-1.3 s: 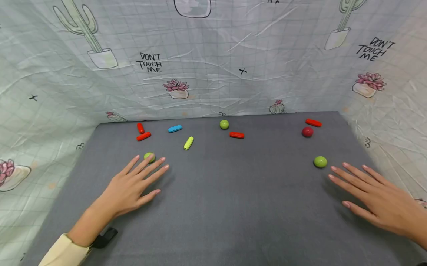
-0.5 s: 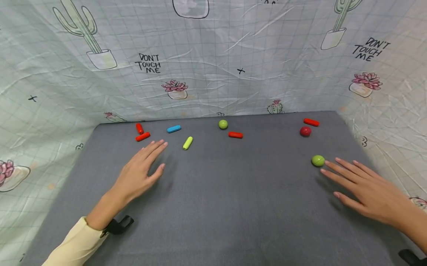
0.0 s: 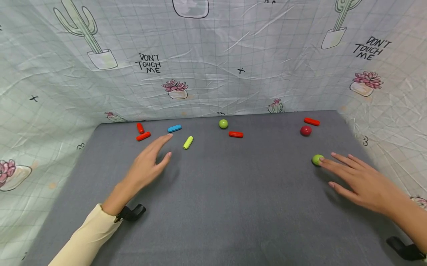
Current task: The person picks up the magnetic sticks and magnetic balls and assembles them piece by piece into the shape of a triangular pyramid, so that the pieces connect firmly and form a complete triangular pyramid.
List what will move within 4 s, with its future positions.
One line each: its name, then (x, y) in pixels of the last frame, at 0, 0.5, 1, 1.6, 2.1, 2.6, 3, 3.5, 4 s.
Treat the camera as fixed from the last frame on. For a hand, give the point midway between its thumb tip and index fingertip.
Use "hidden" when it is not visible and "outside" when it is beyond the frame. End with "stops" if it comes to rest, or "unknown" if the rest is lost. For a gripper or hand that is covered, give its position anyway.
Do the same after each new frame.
yellow magnetic stick: (188, 143) (188, 143) (188, 143) (189, 141) (189, 141) (192, 141) (194, 141) (199, 145) (204, 147)
green magnetic ball: (318, 160) (318, 160) (318, 160) (323, 163) (323, 163) (318, 158) (306, 155) (293, 155) (282, 157)
left hand: (170, 145) (179, 138) (182, 138) (187, 141) (188, 143) (190, 142) (193, 142) (198, 145) (202, 147)
right hand: (323, 176) (320, 166) (318, 165) (320, 167) (319, 166) (315, 160) (302, 157) (290, 157) (280, 158)

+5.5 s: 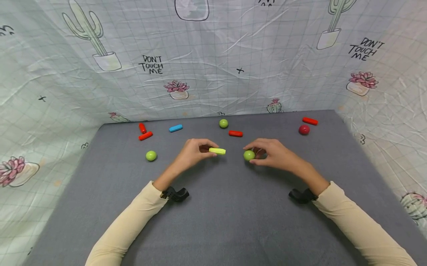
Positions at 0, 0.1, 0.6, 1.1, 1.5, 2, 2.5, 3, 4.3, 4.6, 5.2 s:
yellow magnetic stick: (218, 151) (219, 151) (221, 152) (221, 153) (223, 153) (227, 150) (232, 149) (241, 152) stops
green magnetic ball: (249, 155) (246, 156) (237, 157) (233, 161) (233, 161) (233, 159) (233, 159) (232, 159) (231, 159) (232, 160) (234, 161)
blue magnetic stick: (176, 128) (176, 128) (176, 128) (176, 128) (176, 128) (176, 128) (176, 128) (175, 127) (188, 131) (190, 133) (202, 141)
left hand: (216, 152) (218, 153) (220, 153) (220, 153) (220, 152) (213, 150) (188, 141) (178, 126) (190, 132) (193, 133) (204, 143)
right hand: (247, 157) (244, 158) (235, 159) (232, 163) (232, 163) (233, 161) (232, 162) (235, 158) (233, 157) (235, 157) (238, 157)

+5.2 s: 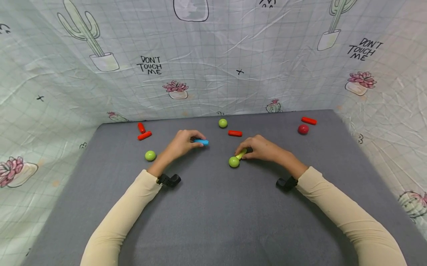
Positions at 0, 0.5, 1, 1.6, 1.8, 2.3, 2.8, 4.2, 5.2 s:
yellow magnetic stick: (242, 154) (241, 155) (241, 154) (239, 153) (239, 153) (239, 154) (234, 155) (222, 156) (222, 156)
green magnetic ball: (234, 162) (233, 162) (230, 161) (228, 161) (228, 160) (228, 161) (222, 158) (210, 157) (209, 157)
blue magnetic stick: (202, 142) (210, 147) (216, 151) (219, 153) (219, 153) (225, 151) (222, 146) (212, 145) (212, 146)
left hand: (204, 143) (212, 149) (219, 152) (220, 155) (221, 155) (224, 151) (224, 157) (212, 156) (211, 156)
right hand: (237, 157) (237, 158) (236, 158) (236, 155) (236, 155) (236, 156) (233, 156) (229, 130) (222, 120)

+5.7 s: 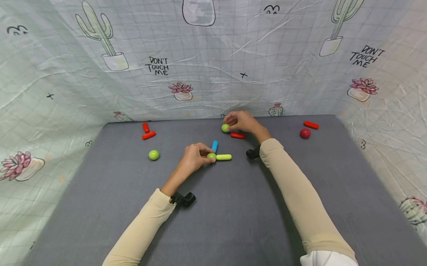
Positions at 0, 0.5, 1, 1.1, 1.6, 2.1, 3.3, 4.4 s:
green magnetic ball: (225, 128) (227, 127) (232, 128) (233, 129) (236, 135) (237, 139) (239, 151) (239, 154)
right hand: (225, 127) (224, 128) (229, 128) (230, 129) (233, 136) (235, 142) (237, 153) (236, 157)

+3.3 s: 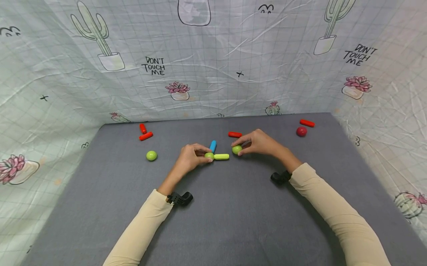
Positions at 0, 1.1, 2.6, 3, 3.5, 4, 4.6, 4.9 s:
yellow magnetic stick: (222, 157) (221, 156) (225, 151) (225, 149) (225, 145) stops
green magnetic ball: (209, 157) (209, 157) (218, 159) (227, 159) (231, 154) (233, 153) stops
blue magnetic stick: (213, 146) (211, 146) hidden (216, 159) (219, 158) (223, 158) stops
green magnetic ball: (237, 149) (236, 153) (230, 144) (224, 139) (220, 137) stops
left hand: (210, 157) (210, 157) (216, 161) (212, 153) (145, 133) (143, 140) (144, 138) (147, 134)
right hand: (235, 152) (234, 155) (228, 146) (226, 159) (230, 155) (231, 153) stops

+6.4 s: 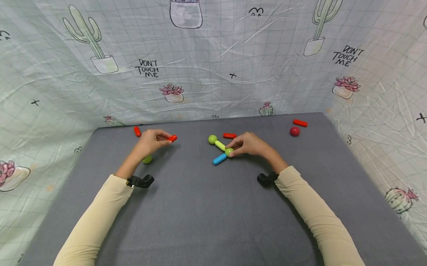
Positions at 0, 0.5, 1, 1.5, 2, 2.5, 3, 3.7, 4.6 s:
red magnetic stick: (172, 139) (179, 141) (186, 142) (201, 146) (206, 148) (206, 149) (207, 149) (209, 146) (208, 150)
left hand: (169, 140) (177, 143) (184, 145) (201, 143) (206, 145) (206, 147) (207, 142) (212, 138) (208, 140)

